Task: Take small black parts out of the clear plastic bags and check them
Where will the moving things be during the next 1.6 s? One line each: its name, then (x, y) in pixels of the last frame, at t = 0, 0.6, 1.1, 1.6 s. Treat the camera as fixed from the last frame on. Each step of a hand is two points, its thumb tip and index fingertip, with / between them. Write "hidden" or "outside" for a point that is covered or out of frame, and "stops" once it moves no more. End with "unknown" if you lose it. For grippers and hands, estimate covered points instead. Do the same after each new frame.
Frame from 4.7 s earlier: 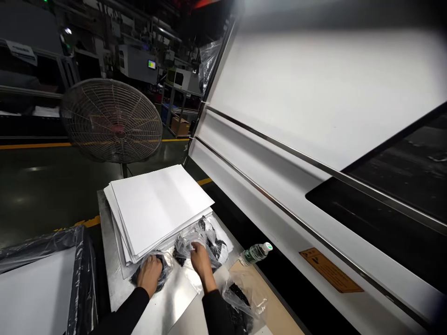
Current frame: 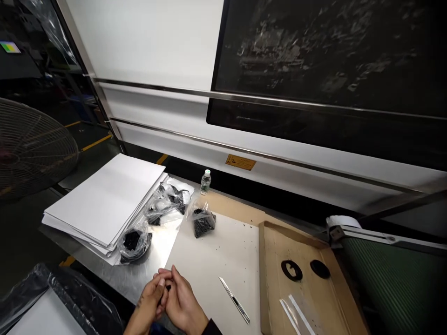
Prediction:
left hand: (166, 278)/(172, 277) (130, 288)/(141, 281) unknown
right hand: (173, 266)/(162, 273) (161, 247)/(159, 253) unknown

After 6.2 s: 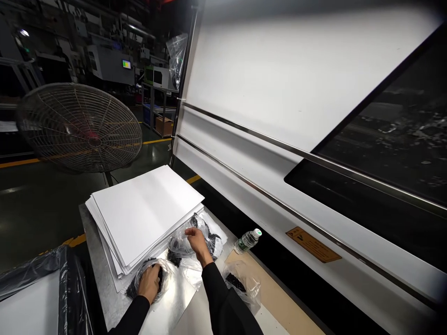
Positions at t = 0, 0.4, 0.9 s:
left hand: (161, 277)/(161, 269) (157, 270)/(157, 268) (158, 305)/(161, 300)
right hand: (185, 231)/(186, 232) (202, 254)/(198, 244) (172, 297)/(161, 294)

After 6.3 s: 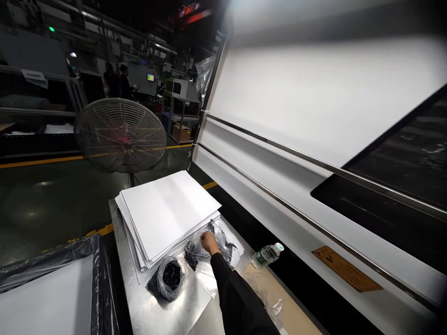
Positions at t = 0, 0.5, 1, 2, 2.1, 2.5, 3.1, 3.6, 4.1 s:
handful of small black parts: hidden hidden hidden (164, 319) (183, 311) hidden hidden hidden hidden
right hand: (200, 229)/(203, 232) (222, 271)/(216, 261) (205, 300)/(199, 293) (173, 301)/(166, 300) (187, 292)/(182, 291) (208, 235)/(208, 239) (175, 271)/(171, 272) unknown

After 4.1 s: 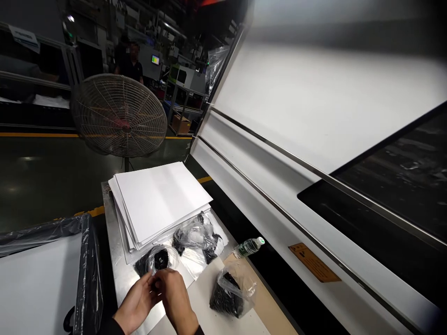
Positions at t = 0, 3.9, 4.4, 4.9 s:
round clear bag of black parts: (158, 262) (158, 262) (158, 262) (168, 266)
handful of small black parts: (156, 286) (187, 320) hidden hidden
left hand: (157, 271)/(160, 276) (187, 297)/(186, 315) (173, 270)/(173, 270) (170, 248)/(170, 248)
right hand: (162, 287)/(155, 287) (199, 301)/(189, 296) (197, 306)/(193, 299) (204, 226)/(204, 223)

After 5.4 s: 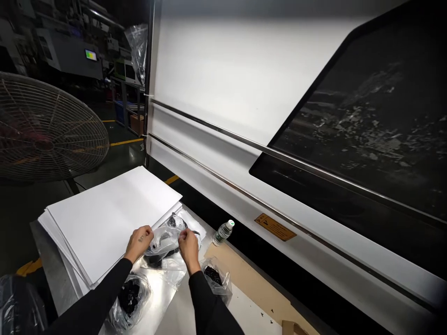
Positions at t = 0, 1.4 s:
round clear bag of black parts: (129, 300) (95, 308)
crumpled clear bag of black parts: (166, 243) (155, 244)
left hand: (156, 231)/(153, 237) (91, 308)/(93, 311)
right hand: (179, 235)/(180, 236) (121, 266)/(123, 272)

